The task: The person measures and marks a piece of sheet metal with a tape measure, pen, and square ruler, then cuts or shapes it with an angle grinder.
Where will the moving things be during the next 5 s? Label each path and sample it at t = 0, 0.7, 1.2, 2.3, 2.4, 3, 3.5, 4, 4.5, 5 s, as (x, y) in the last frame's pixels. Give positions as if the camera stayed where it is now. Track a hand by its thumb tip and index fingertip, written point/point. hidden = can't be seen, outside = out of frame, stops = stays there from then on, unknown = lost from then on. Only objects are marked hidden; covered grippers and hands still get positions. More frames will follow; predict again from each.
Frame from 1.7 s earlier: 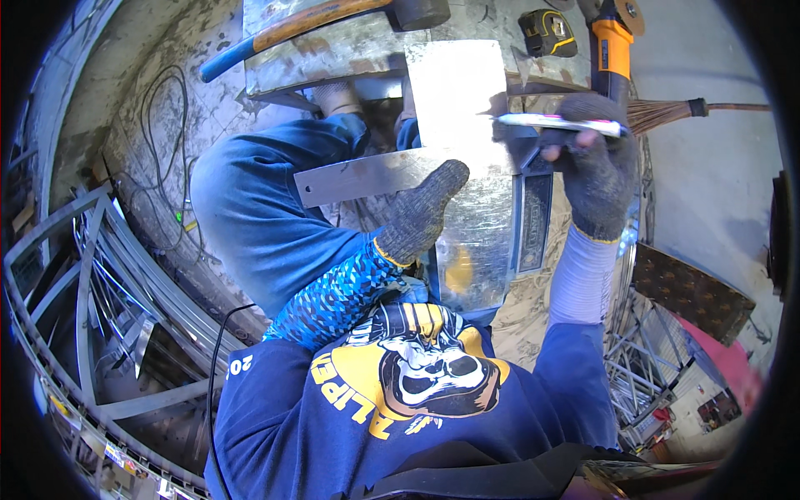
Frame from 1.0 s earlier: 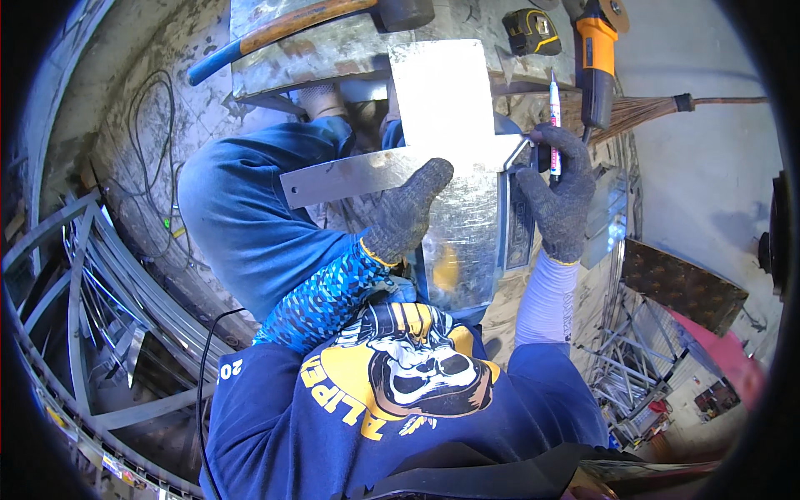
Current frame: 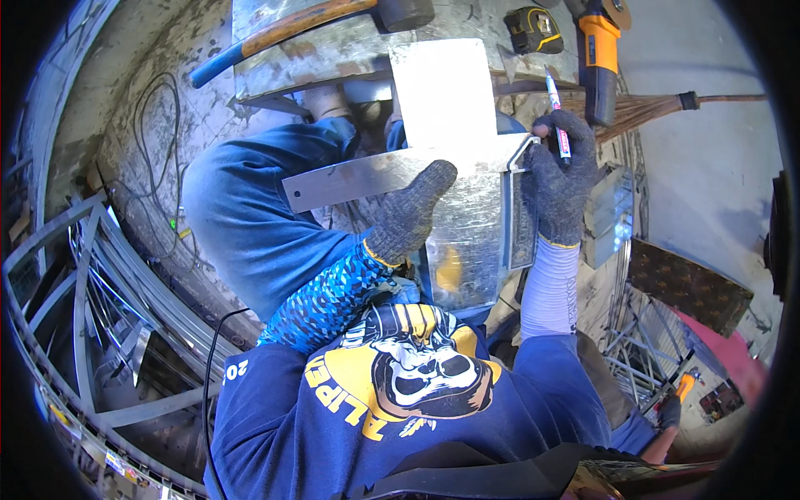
white marker pen: (559, 117) (561, 118) (596, 121) (467, 126) (466, 125) (517, 117) (556, 116) (545, 122) (541, 123) (573, 154)
left hand: (459, 171)/(459, 149) (440, 176)/(442, 154) (451, 177)/(440, 153) (453, 162)/(453, 141) (452, 161)/(453, 141) (448, 167)/(448, 147) (449, 171)/(453, 151) (444, 175)/(448, 154) (445, 176)/(448, 153) (444, 165)/(443, 147)
right hand: (535, 147)/(552, 115) (538, 147)/(555, 117) (606, 141)/(600, 112) (474, 130)/(453, 110) (475, 129)/(453, 109) (526, 114)/(508, 103) (565, 110)/(553, 100) (556, 118)/(545, 105) (552, 122)/(538, 104) (560, 166)/(569, 142)

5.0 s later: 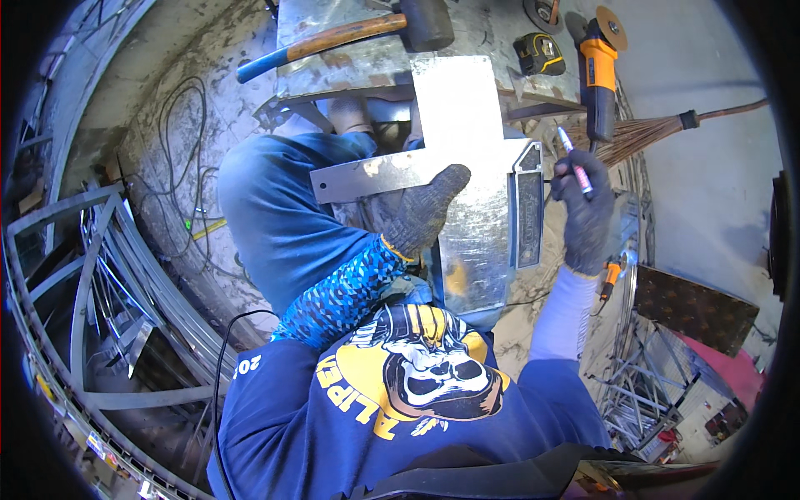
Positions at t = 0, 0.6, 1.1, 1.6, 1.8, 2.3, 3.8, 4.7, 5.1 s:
shiny rectangular metal sheet: (469, 182) (473, 173) (442, 144) (403, 271) stops
white marker pen: (575, 162) (588, 172) (611, 216) (557, 149) (477, 152) hidden (428, 175) outside outside
steel try square with dark handle: (434, 166) (501, 102) (633, 136) (406, 145) (362, 231) hidden (351, 265) (550, 126) (528, 29)
left hand: (459, 172)/(458, 157) (467, 158)/(468, 141) (455, 122)/(454, 98) (367, 120)/(378, 81) (348, 90)/(343, 45) (404, 96)/(402, 41) (440, 186)/(454, 169) outside (494, 157)/(497, 121)
right hand: (564, 174)/(572, 152) (551, 186)/(590, 161) (614, 211)/(641, 199) (522, 209)/(557, 152) (460, 219)/(489, 152) unknown

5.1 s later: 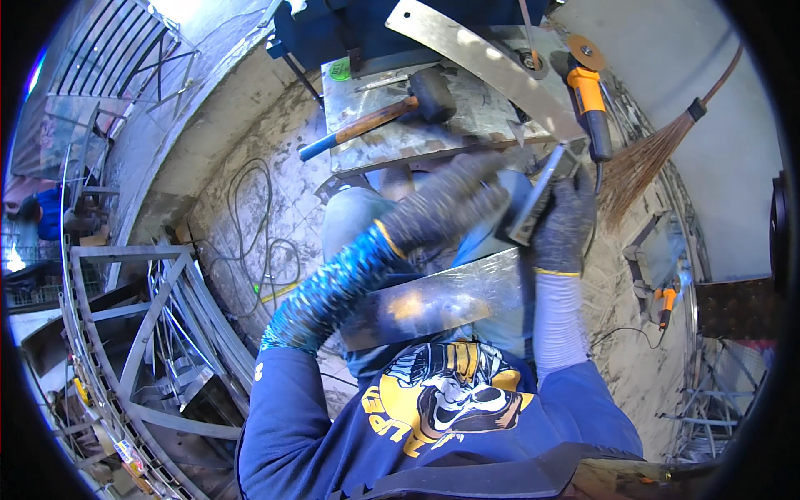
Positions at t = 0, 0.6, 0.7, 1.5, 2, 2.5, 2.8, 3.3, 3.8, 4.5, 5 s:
shiny rectangular metal sheet: (435, 300) (435, 300) (435, 300) (435, 300) (446, 298) (455, 300) (445, 290) (319, 79) (227, 14) outside outside
steel try square with dark handle: (512, 82) (538, 127) (502, 119) hidden hidden (481, 74) stops
left hand: (497, 196)/(498, 168) (484, 171)/(487, 131) (467, 135)/(473, 98) (411, 68)/(424, 50) (407, 235)/(424, 206) (436, 327)/(438, 261) (427, 315)/(431, 250) (289, 181)/(222, 122) (205, 58)/(189, 5) (331, 31)/outside (348, 34)/outside
right hand: (562, 175)/(564, 155) (514, 168)/(524, 155) (514, 180)/(523, 162) (558, 256)/(559, 245) (540, 263)/(545, 262) (548, 254)/(550, 257) (570, 257)/(570, 253) (453, 95)/(451, 97) (294, 45)/(290, 49) (485, 73)/(485, 79) (521, 88)/(526, 94)

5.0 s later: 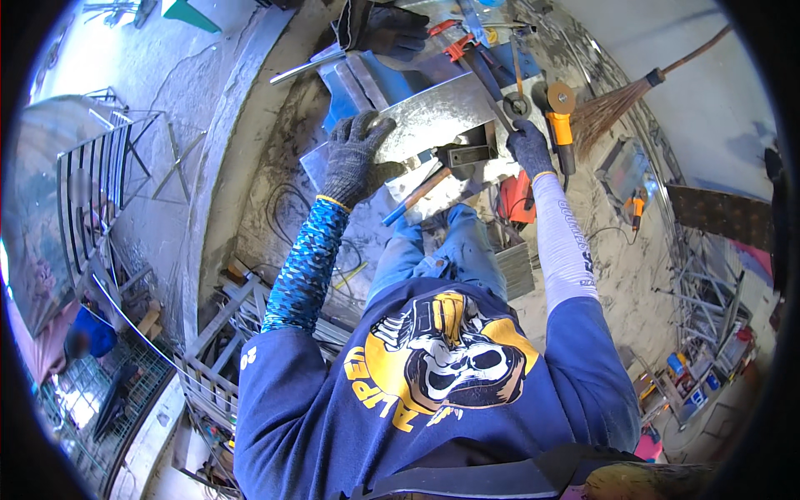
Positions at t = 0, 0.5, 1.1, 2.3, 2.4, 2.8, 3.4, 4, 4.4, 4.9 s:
shiny rectangular metal sheet: (400, 131) (410, 139) (408, 133) (415, 142) stops
orange angle grinder: (561, 130) (561, 130) (561, 130) (563, 126) (561, 125) (578, 136) (585, 203) (539, 204) (576, 214) (563, 208)
left hand: (402, 169)/(392, 123) (408, 176)/(406, 136) (408, 171)/(398, 123) (473, 254)/(473, 238) (485, 265)/(482, 247) (514, 254)/(514, 237) (545, 276)/(553, 246) (548, 258)/(549, 219) (571, 264)/(569, 222) (539, 257)/(530, 229)
right hand: (510, 132)/(513, 126) (519, 206)/(524, 199) (518, 229)/(519, 226) (565, 142)/(577, 140) (549, 143)/(562, 137) (561, 152)/(568, 143) (576, 229)/(560, 196) (570, 194)/(565, 153) (595, 195)/(588, 169) (549, 197)/(556, 171)

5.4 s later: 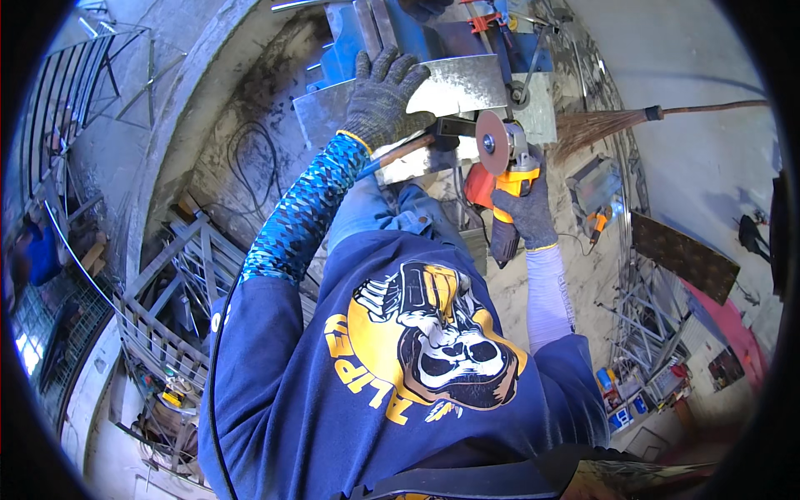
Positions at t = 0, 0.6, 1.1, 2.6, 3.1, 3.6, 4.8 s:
right hand: (495, 194)/(523, 147) (484, 189)/(509, 142) (480, 187)/(507, 140) (479, 187)/(504, 142) (479, 188)/(505, 140) stops

